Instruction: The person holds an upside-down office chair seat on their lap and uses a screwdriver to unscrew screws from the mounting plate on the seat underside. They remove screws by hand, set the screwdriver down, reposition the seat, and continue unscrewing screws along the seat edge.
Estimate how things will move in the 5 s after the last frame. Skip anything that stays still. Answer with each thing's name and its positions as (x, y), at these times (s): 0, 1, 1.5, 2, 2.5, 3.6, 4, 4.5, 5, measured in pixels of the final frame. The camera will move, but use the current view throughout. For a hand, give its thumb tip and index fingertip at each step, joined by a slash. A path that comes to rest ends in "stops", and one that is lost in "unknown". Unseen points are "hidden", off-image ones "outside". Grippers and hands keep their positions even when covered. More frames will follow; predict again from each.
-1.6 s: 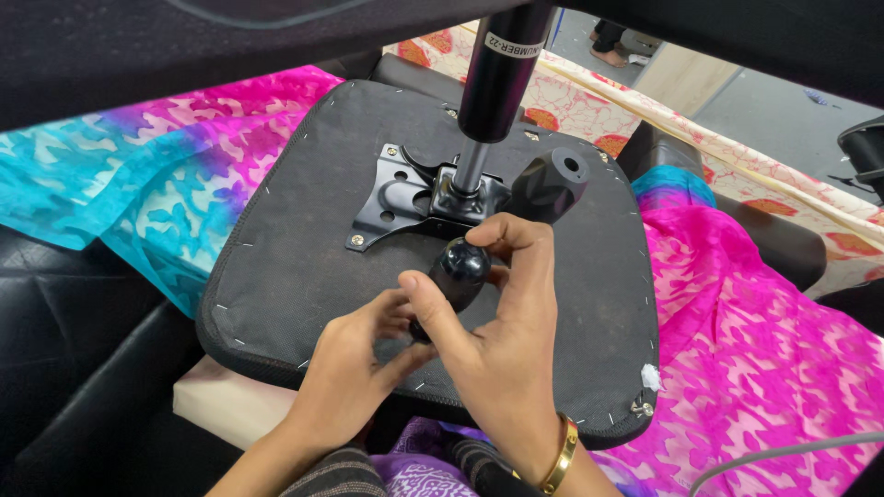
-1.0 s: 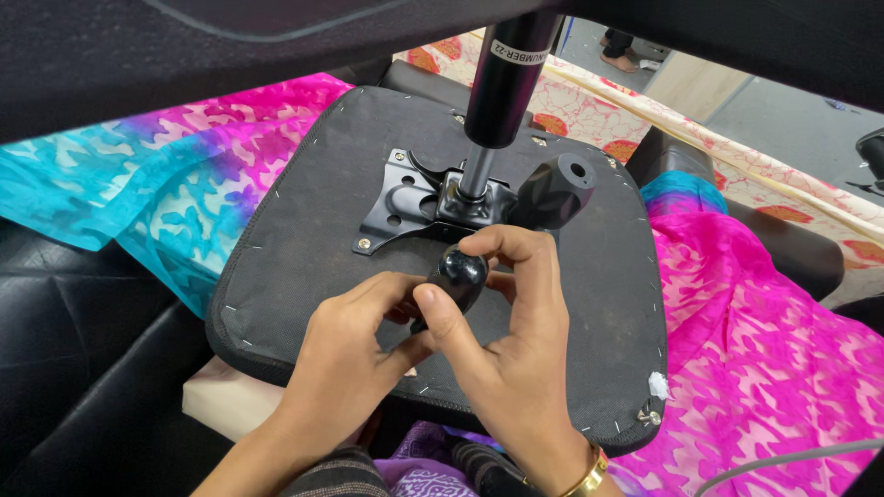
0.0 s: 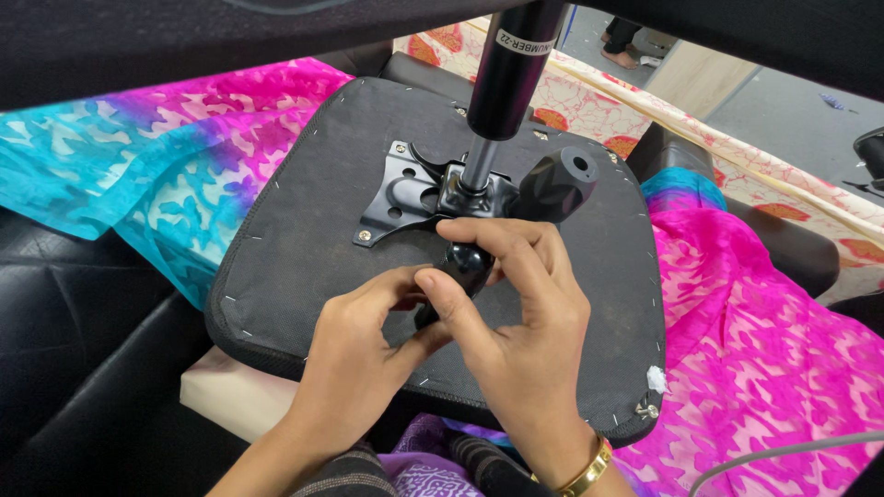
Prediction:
black-handled screwdriver: (447, 287) (425, 276) (434, 287) (458, 282) (439, 287) (441, 290) (447, 289) (456, 294) (463, 302)
left hand: (449, 326)/(437, 279) (442, 314)/(437, 279) (447, 318)/(448, 305) (480, 316)/(474, 321) (469, 305)/(471, 280) (478, 301)/(468, 306) (480, 317)/(466, 320) (493, 311)/(480, 284) (488, 315)/(480, 322)
right hand: (425, 275)/(451, 228) (405, 275)/(425, 221) (409, 286)/(417, 224) (425, 271)/(443, 215) (408, 289)/(428, 236) (406, 308)/(436, 249) (406, 293)/(447, 249) (435, 287)/(444, 244) (417, 289)/(447, 269)

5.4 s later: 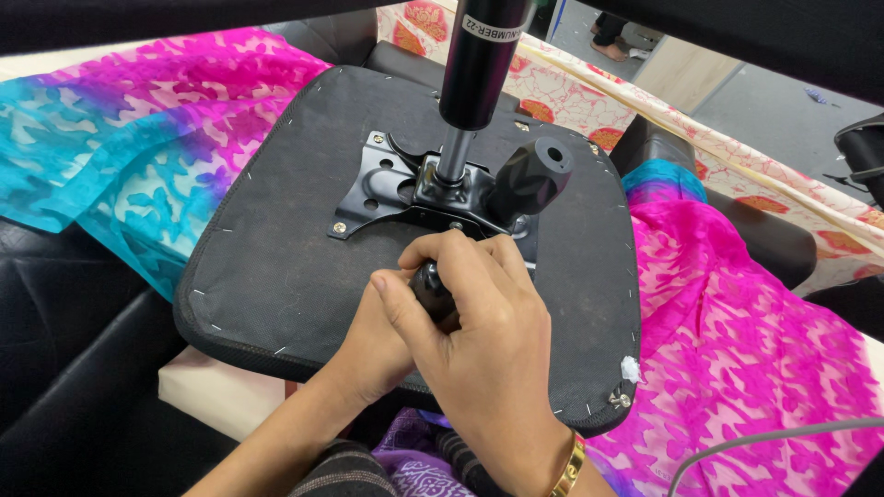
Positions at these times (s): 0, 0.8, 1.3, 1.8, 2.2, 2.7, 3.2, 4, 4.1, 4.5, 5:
black-handled screwdriver: (432, 294) (413, 302) (414, 287) (404, 283) (419, 291) (415, 290) (420, 273) (427, 274) (433, 269) (424, 283) (424, 291)
left hand: (466, 315)/(459, 310) (456, 322)/(449, 315) (448, 323)/(435, 323) (443, 326)/(445, 310) (460, 305)/(447, 323) (452, 310)/(438, 316) (451, 308)/(457, 283) (448, 320)/(438, 310) (450, 317)/(436, 313) (449, 328)/(449, 310) (448, 306)/(452, 307)
right hand: (377, 281)/(413, 266) (368, 313)/(398, 254) (359, 288)/(404, 244) (380, 301)/(390, 220) (364, 296)/(407, 242) (359, 288)/(409, 243) (397, 289)/(429, 222) (373, 274)/(443, 256) (380, 264)/(452, 254) (397, 312)/(409, 239) (376, 288)/(403, 246)

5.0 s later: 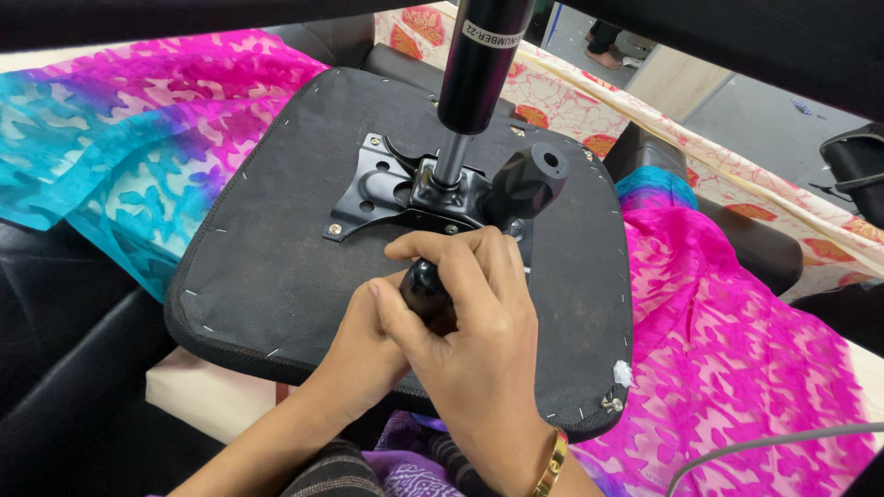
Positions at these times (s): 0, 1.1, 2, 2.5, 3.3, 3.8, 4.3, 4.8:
black-handled screwdriver: (423, 294) (426, 286) (421, 284) (418, 291) (403, 299) (409, 296) (405, 294) (430, 301)
left hand: (445, 310)/(449, 310) (428, 335)/(429, 317) (430, 309)/(415, 327) (432, 322)/(441, 316) (429, 307)/(428, 325) (421, 318)/(434, 315) (425, 331)/(413, 323) (445, 328)/(451, 315)
right hand: (377, 289)/(405, 250) (395, 293)/(417, 233) (365, 279)/(410, 252) (354, 280)/(399, 239) (351, 302)/(394, 252) (365, 305)/(405, 238) (381, 314)/(395, 222) (388, 287)/(438, 247)

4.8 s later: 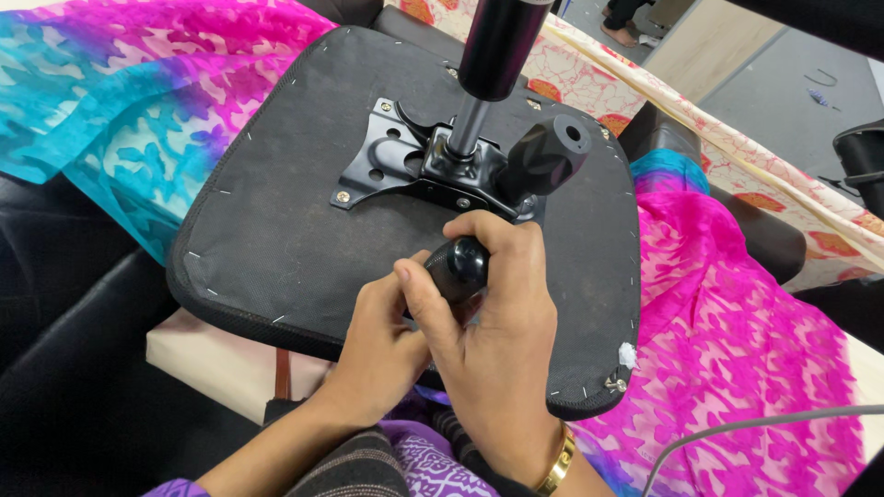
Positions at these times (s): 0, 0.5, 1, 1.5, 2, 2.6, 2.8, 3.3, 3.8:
black-handled screwdriver: (445, 280) (435, 279) (434, 280) (454, 279) (424, 280) (432, 265) (431, 271) (397, 263) (402, 257)
left hand: (457, 308)/(462, 295) (448, 298)/(437, 321) (447, 311)/(440, 322) (421, 341)/(409, 298) (389, 349)/(382, 332) (391, 340)/(390, 327) (390, 341)/(389, 329) (390, 344)/(384, 327) (390, 343)/(383, 334)
right hand: (404, 263)/(459, 223) (384, 270)/(444, 230) (384, 279)/(438, 231) (441, 275)/(498, 212) (443, 309)/(455, 205) (407, 260)/(439, 192) (403, 257)/(445, 204) (381, 269)/(387, 189) (380, 264)/(392, 191)

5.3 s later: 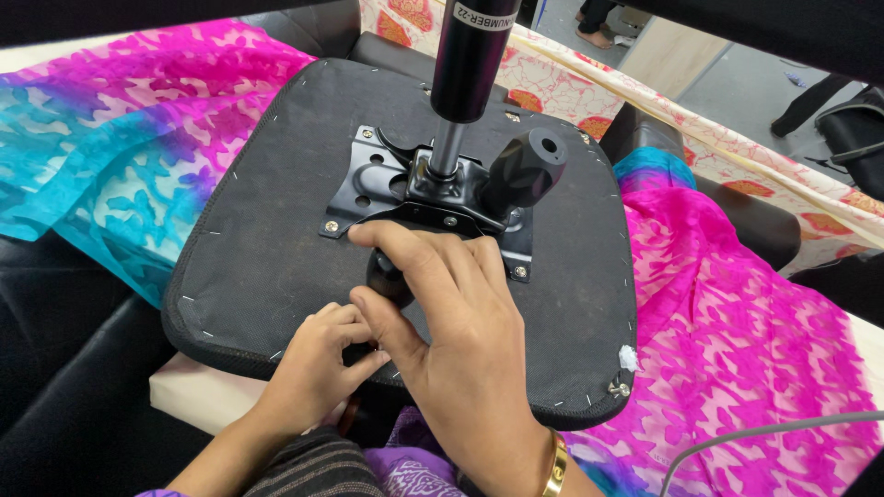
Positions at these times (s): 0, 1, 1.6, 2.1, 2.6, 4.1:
black-handled screwdriver: (387, 284) (390, 270) (396, 271) (411, 267) (450, 267) (459, 257)
left hand: (385, 359)/(384, 343) (391, 359)/(381, 343) (393, 347)/(377, 343) (395, 346)/(381, 339) (462, 340)/(471, 265) (444, 282)/(434, 265)
right hand: (360, 297)/(366, 232) (373, 279)/(376, 201) (364, 278)/(391, 209) (376, 265)/(415, 227) (433, 264)/(460, 187) (464, 283)/(452, 321)

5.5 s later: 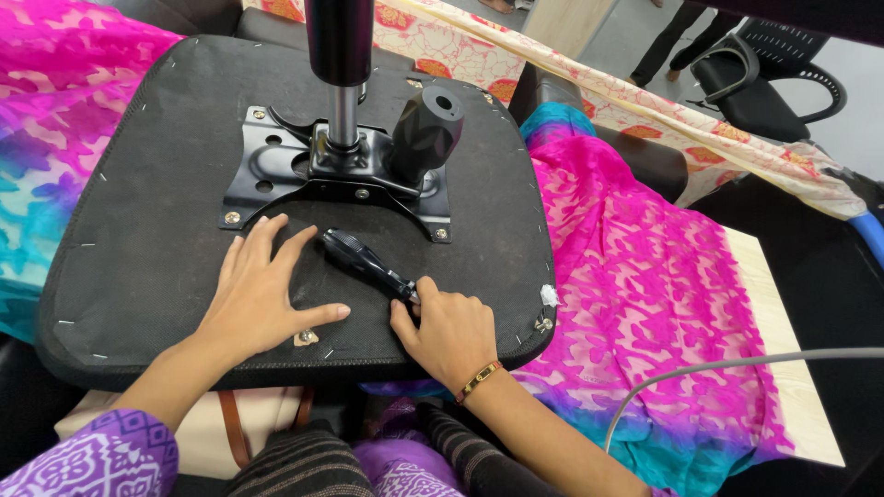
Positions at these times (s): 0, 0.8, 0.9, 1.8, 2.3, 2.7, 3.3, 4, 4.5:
black-handled screwdriver: (385, 275) (506, 238) (510, 244) (498, 248) (607, 198) (615, 273) (622, 285) (619, 291) (629, 263)
left hand: (343, 316)/(306, 228) (333, 265)/(279, 204) (305, 251)/(236, 202) (186, 251)/(200, 224) (502, 327)/(504, 291) (557, 309)/(546, 306) (562, 341)/(562, 312) (559, 330)/(557, 318) (559, 326)/(542, 322)
right hand: (395, 302)/(424, 309) (482, 253)/(505, 294) (477, 258)/(492, 292) (506, 253)/(490, 308) (599, 214)/(533, 222) (596, 250)/(601, 226) (599, 262)/(586, 257) (598, 269)/(583, 265) (605, 267)/(610, 244)

